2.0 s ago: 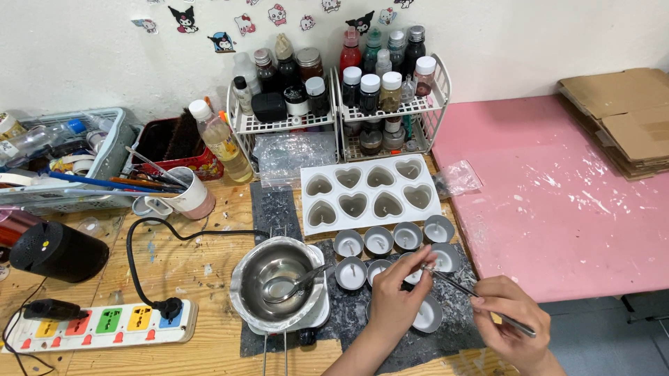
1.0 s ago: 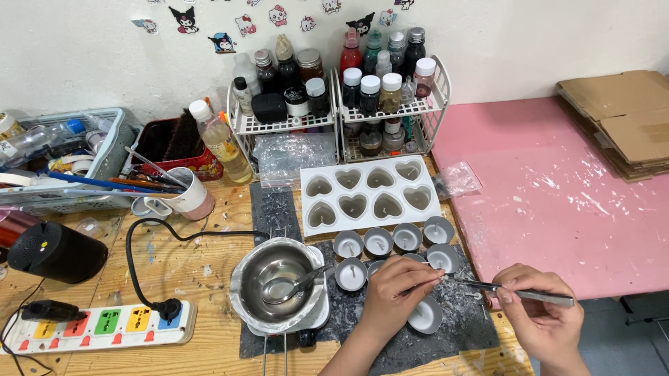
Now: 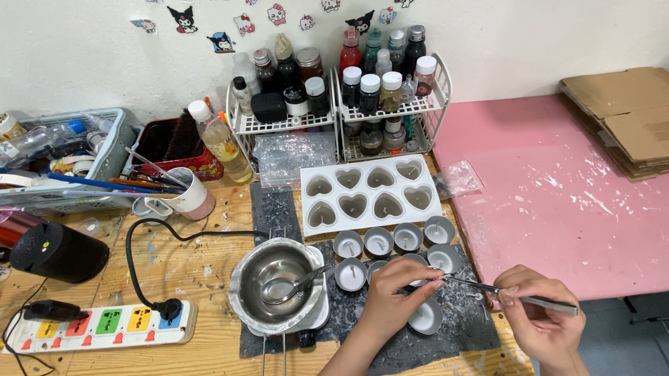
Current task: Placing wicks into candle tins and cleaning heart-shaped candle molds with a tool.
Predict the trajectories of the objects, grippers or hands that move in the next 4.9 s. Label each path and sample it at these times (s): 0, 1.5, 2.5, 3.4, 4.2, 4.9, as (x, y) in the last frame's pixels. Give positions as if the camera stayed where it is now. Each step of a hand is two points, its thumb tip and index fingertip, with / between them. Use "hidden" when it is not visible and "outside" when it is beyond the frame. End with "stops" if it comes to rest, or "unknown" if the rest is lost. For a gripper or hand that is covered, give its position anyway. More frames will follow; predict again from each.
metal tweezers: (511, 295) (512, 288) (505, 284) (493, 213) (438, 185) (431, 185)
small candle wick with metal base: (445, 276) (439, 275) (434, 272) (450, 211) (415, 193) (413, 194)
left hand: (440, 287)/(439, 274) (439, 285)/(438, 266) (432, 281)/(433, 266) (416, 272)/(397, 245) (401, 257)/(375, 237) (403, 257)/(378, 235)
right hand: (503, 291)/(514, 286) (502, 288)/(512, 279) (498, 289)/(505, 277) (484, 217)/(485, 207) (436, 186)/(436, 177) (429, 188)/(429, 180)

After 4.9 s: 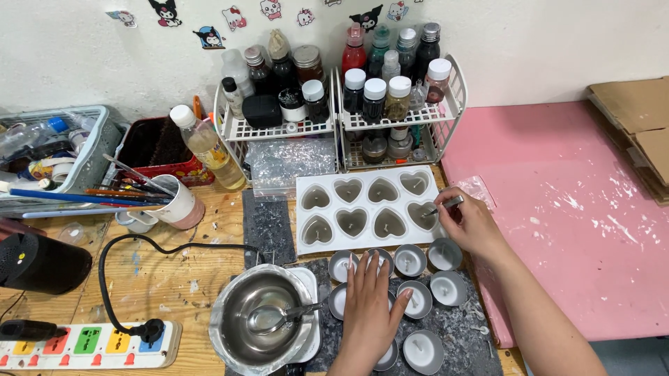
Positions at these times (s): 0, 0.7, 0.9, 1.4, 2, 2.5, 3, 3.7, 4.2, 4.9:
right hand: (440, 210)/(441, 201) (438, 210)/(440, 200) (438, 210)/(441, 198) (444, 209)/(447, 198) (445, 211)/(448, 198) (446, 212)/(450, 201) (442, 214)/(444, 202) (438, 218)/(438, 206) (433, 224)/(430, 212) (433, 219)/(436, 207)

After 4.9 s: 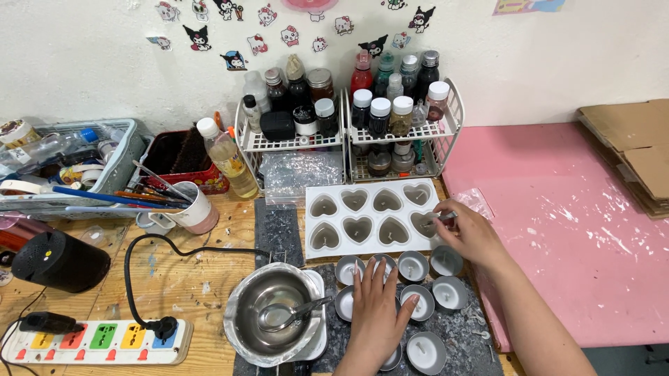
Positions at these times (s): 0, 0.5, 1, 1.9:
metal tweezers: (443, 217) (471, 223) (419, 238) (463, 253)
left hand: (415, 297)/(390, 270) (413, 298)/(390, 268) (406, 284)/(379, 259) (395, 279)/(395, 273)
right hand: (434, 223)/(438, 213) (458, 229)/(458, 218) (417, 244)/(416, 234) (456, 261)/(462, 249)

